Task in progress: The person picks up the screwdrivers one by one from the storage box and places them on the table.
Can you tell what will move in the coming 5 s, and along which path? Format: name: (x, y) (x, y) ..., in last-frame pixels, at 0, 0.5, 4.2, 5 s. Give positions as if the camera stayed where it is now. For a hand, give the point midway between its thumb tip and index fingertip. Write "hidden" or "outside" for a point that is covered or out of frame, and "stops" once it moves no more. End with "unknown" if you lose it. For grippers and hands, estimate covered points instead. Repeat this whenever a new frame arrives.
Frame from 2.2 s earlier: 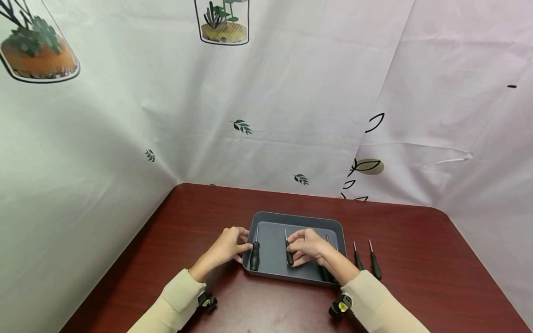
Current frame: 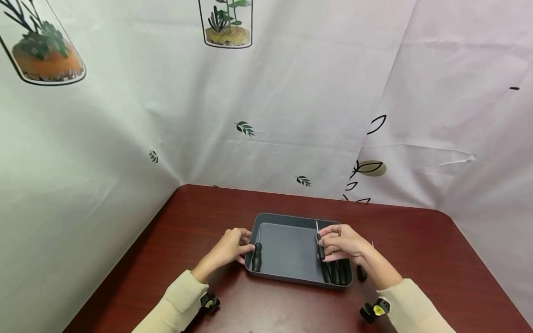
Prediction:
small black screwdriver: (320, 244) (336, 240) (392, 261) (392, 261)
right hand: (318, 241) (335, 239) (392, 263) (392, 263)

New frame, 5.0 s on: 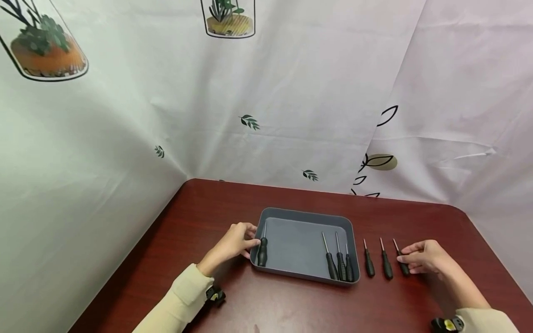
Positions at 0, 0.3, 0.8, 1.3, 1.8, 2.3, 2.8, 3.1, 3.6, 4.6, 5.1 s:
right hand: (402, 261) (401, 258) (391, 244) (372, 237) (347, 236) (319, 241) (303, 244) (293, 247) (279, 248) (260, 252) (255, 252)

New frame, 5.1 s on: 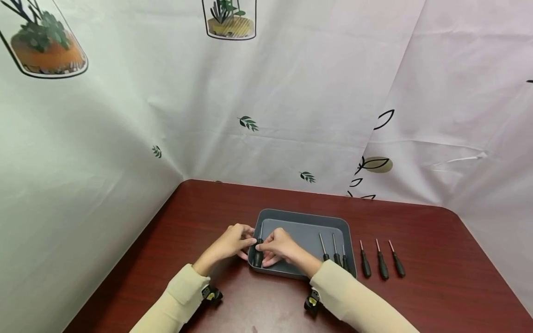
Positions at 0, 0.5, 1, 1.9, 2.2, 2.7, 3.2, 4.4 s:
large thick-handled black screwdriver: (259, 249) (258, 249) (258, 248) (265, 247) (268, 243) (271, 242) (277, 241) (303, 237)
right hand: (253, 253) (253, 251) (253, 253) (260, 247) (264, 244) (267, 244) (273, 242) (302, 238)

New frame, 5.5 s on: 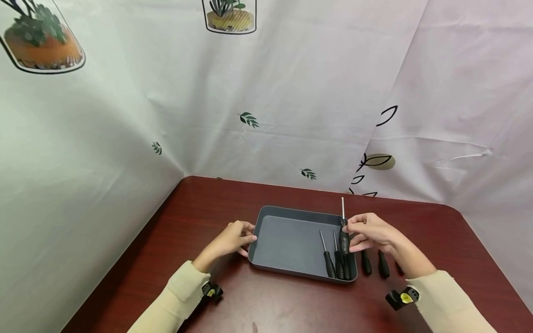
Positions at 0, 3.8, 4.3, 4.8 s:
large thick-handled black screwdriver: (344, 231) hidden (420, 261) (420, 261)
left hand: (253, 237) (253, 237) (251, 235) (264, 235)

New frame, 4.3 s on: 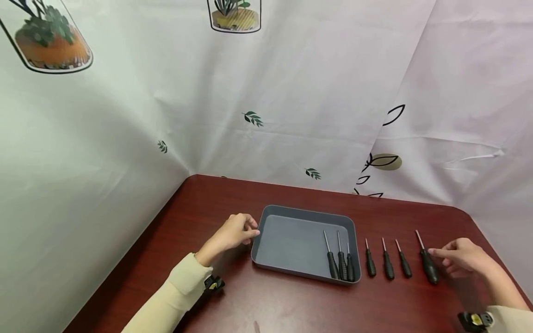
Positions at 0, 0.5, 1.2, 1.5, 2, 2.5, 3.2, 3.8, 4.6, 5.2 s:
left hand: (255, 234) (267, 234) (299, 235) (313, 243) (323, 260) (326, 264) (327, 263) (326, 262) (328, 265) (321, 262)

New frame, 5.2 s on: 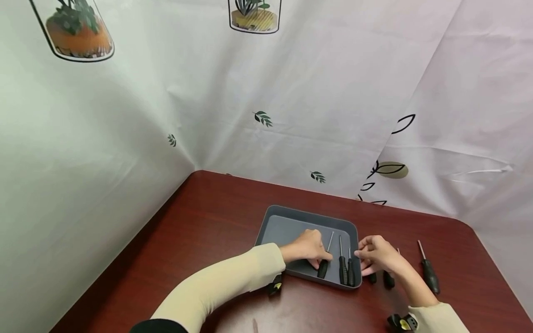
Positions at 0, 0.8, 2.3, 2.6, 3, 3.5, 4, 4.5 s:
medium black screwdriver: (326, 259) (324, 258) (321, 256) (318, 254) (309, 245) (297, 240) (286, 234) (274, 229)
left hand: (324, 264) (324, 263) (322, 260) (318, 257) (309, 249) (297, 243) (285, 236) (272, 232)

